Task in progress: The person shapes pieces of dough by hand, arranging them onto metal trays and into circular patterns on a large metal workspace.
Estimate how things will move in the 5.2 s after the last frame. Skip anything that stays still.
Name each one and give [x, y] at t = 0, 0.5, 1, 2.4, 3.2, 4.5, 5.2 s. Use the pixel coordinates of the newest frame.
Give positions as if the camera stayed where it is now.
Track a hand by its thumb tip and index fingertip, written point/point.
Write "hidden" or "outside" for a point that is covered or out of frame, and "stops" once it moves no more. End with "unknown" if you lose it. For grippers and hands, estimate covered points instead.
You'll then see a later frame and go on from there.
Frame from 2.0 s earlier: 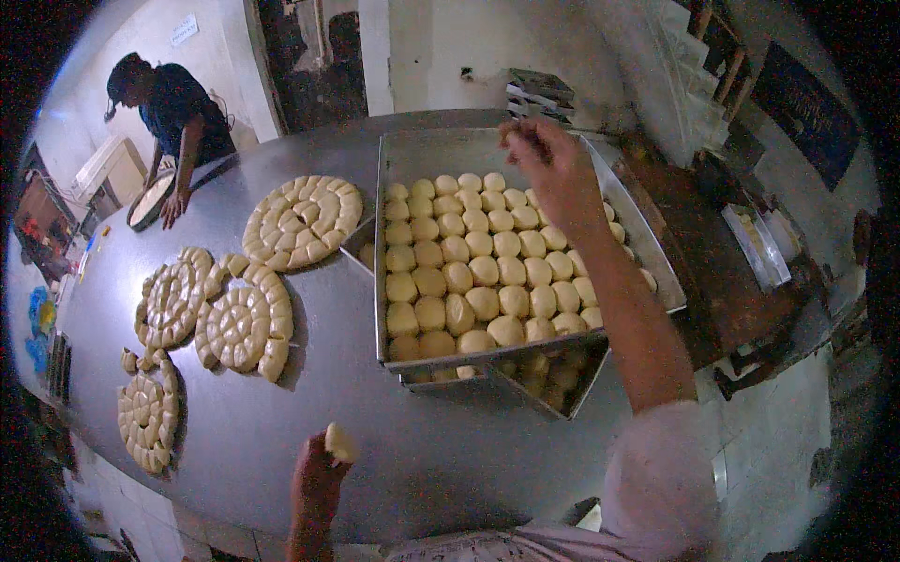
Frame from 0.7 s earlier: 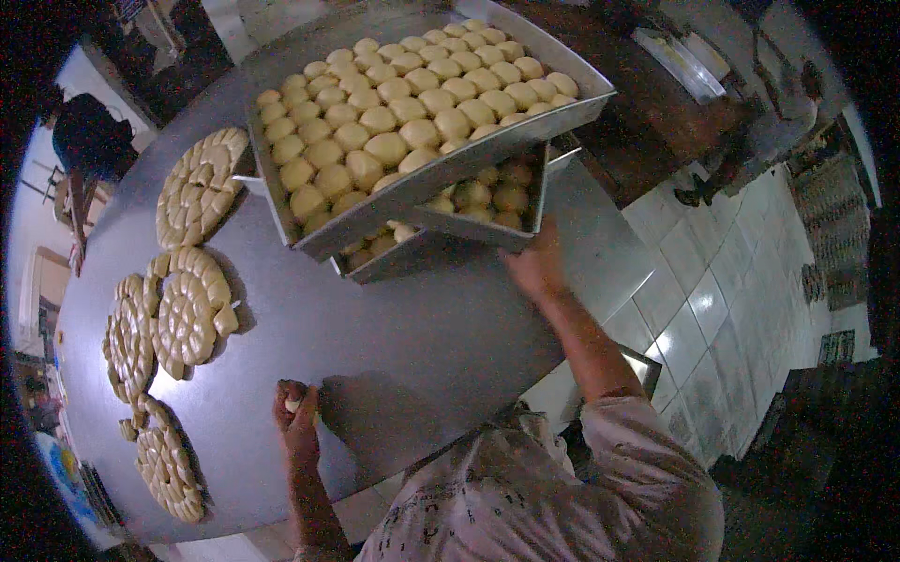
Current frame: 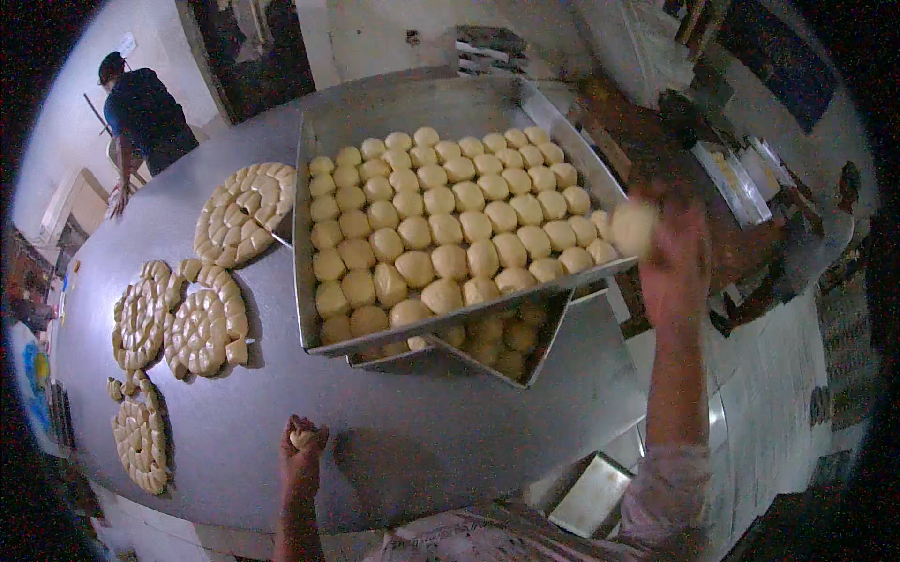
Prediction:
dough ball: [634, 226] [473, 126] stops
dough ball: [300, 438] [332, 428] [529, 427] [606, 375] [498, 124] stops
dough ball: [236, 351] [236, 351] [236, 351] [291, 416] [369, 425] [535, 410] [671, 142]
dough ball: hidden hidden hidden hidden hidden [261, 424] [333, 432]
dough ball: hidden hidden hidden hidden hidden [231, 425] [312, 439]
left hand: [317, 427]/[307, 431] [335, 443]/[321, 423] [260, 372]/[248, 355] [308, 417]/[300, 412] [347, 453]/[352, 434] [237, 431]/[236, 405] [327, 447]/[313, 426]
right hand: [649, 234]/[655, 202] [483, 121]/[477, 107] [517, 426]/[519, 401] [614, 383]/[617, 351] [385, 409]/[363, 370] [529, 392]/[539, 384] [681, 165]/[691, 131]

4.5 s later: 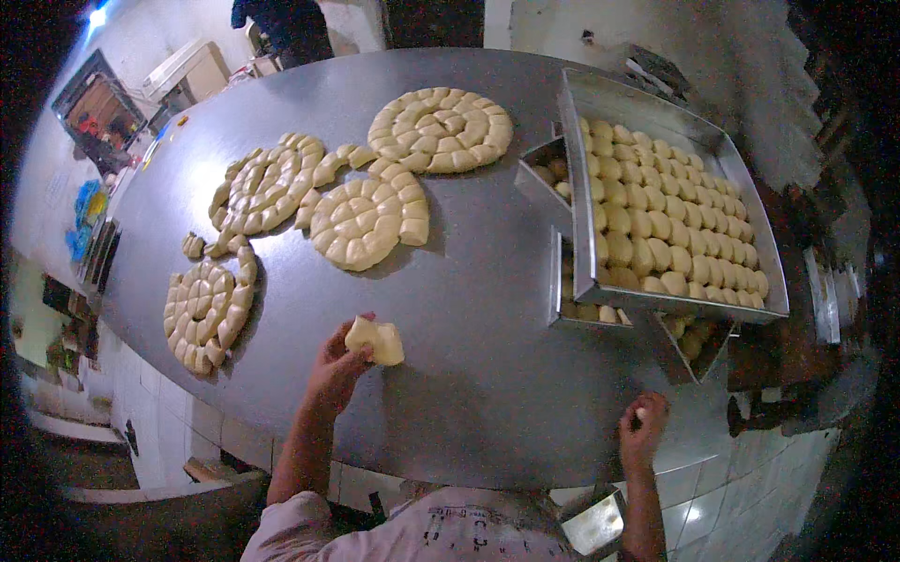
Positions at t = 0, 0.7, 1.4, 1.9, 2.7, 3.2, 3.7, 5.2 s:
dough ball: [641, 413] [819, 239] [723, 172] [723, 172] [723, 172] [723, 172] [723, 172] hidden
dough ball: [385, 346] [472, 377] [575, 405] [633, 411] [637, 383] [727, 392] [741, 178] hidden
dough ball: [361, 336] [447, 375] [527, 403] [402, 388] [435, 377] [478, 385] [454, 399] hidden
left hand: [372, 345]/[373, 317] [483, 390]/[472, 364] [554, 419]/[550, 396] [421, 393]/[410, 388] [475, 394]/[461, 385] [513, 398]/[503, 378] [488, 402]/[479, 383] [338, 305]/[331, 296]
right hand: [645, 394]/[654, 391] [817, 257]/[831, 238] [637, 405]/[643, 355] [641, 398]/[657, 381] [653, 386]/[666, 380] [735, 389]/[740, 373] [758, 148]/[760, 149] [634, 384]/[647, 379]

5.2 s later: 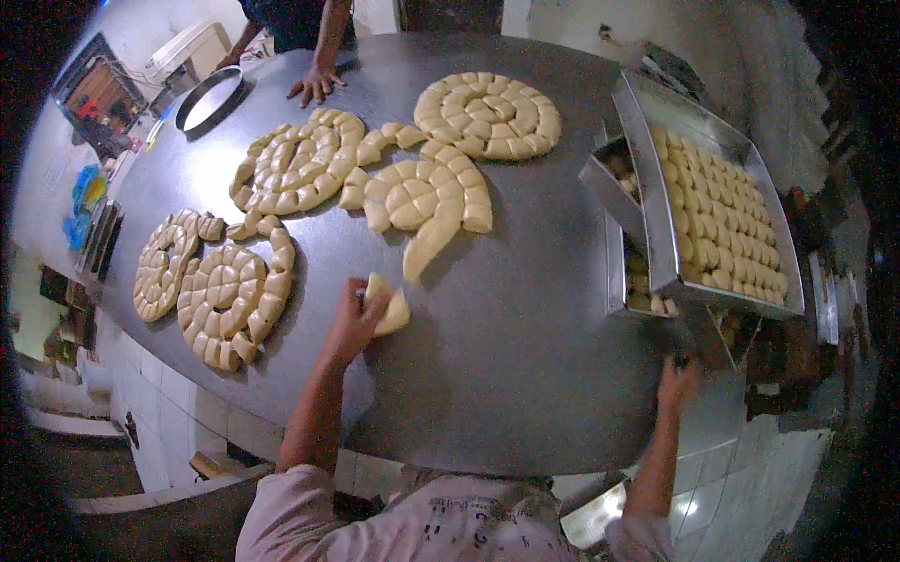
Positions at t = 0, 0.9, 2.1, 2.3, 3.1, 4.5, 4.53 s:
dough ball: hidden [792, 216] [651, 119] stops
dough ball: [392, 315] [473, 371] [635, 429] [639, 421] [650, 394] [597, 100] [598, 101]
dough ball: [377, 291] [458, 377] [413, 354] [433, 363] [442, 332] [485, 342] [486, 342]
left hand: [387, 295]/[375, 284] [502, 387]/[482, 362] [436, 360]/[432, 351] [460, 369]/[450, 363] [488, 325]/[474, 333] [505, 338]/[497, 330] [506, 339]/[497, 330]
right hand: [666, 371]/[678, 366] [815, 243]/[819, 207] [646, 424]/[658, 406] [660, 365]/[672, 363] [677, 381]/[686, 375] [605, 87]/[600, 97] [606, 87]/[600, 98]

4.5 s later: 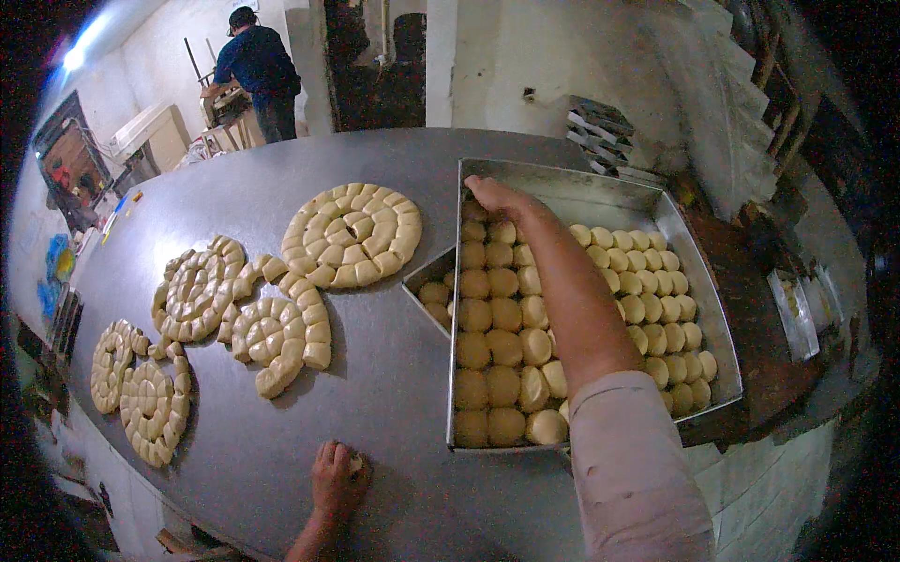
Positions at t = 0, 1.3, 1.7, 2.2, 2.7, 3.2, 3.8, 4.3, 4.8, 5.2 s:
dough ball: [474, 188] hidden hidden [497, 211] stops
dough ball: [354, 462] [537, 501] [565, 469] [564, 514] [700, 457] [513, 205] stops
dough ball: [285, 368] [285, 368] [315, 425] [344, 486] [370, 482] [342, 491] [502, 553] [563, 525] [557, 490] [596, 524]
dough ball: [270, 384] [281, 376] [301, 420] [322, 483] [349, 485] [322, 502] [337, 498] [269, 492] [331, 496] [377, 490]
left hand: [360, 465]/[347, 458] [283, 385]/[273, 372] [313, 433]/[304, 409] [340, 495]/[339, 470] [366, 493]/[357, 469] [343, 507]/[327, 486] [345, 506]/[346, 492] [301, 495]/[290, 483] [344, 497]/[335, 490] [387, 500]/[374, 484]
right hand: [458, 179]/[462, 190] [529, 494]/[549, 478] [536, 479]/[554, 475] [557, 510]/[569, 501] [699, 473]/[711, 432] [536, 168]/[547, 162] [507, 555]/[508, 535] [553, 512]/[571, 505] [555, 490]/[565, 486] [590, 519]/[602, 508]

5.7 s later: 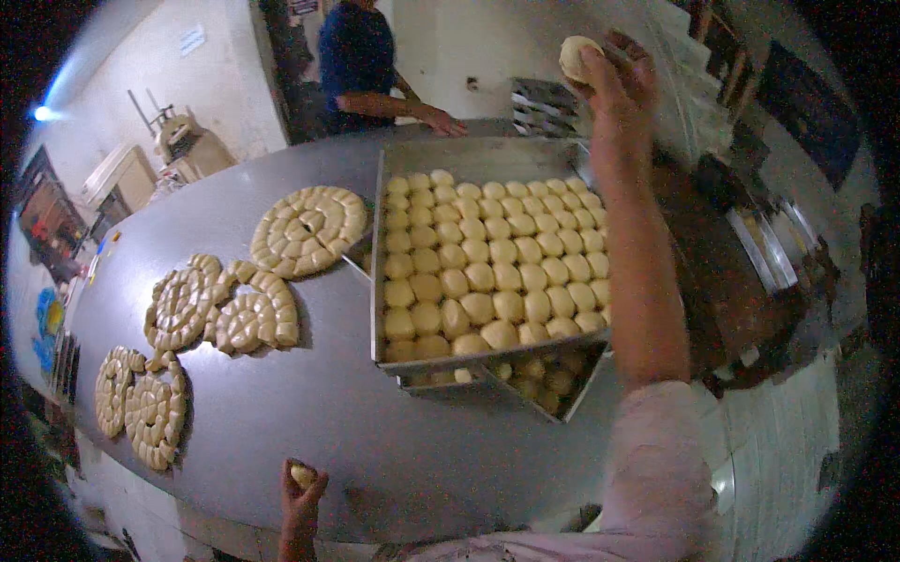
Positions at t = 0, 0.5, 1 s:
dough ball: [579, 59] [393, 187] hidden
dough ball: [302, 476] [325, 447] [488, 465]
left hand: [322, 473]/[306, 474] [333, 468]/[332, 451] [226, 373]/[227, 372]
right hand: [586, 70]/[594, 51] [367, 299]/[364, 270] [481, 449]/[491, 428]

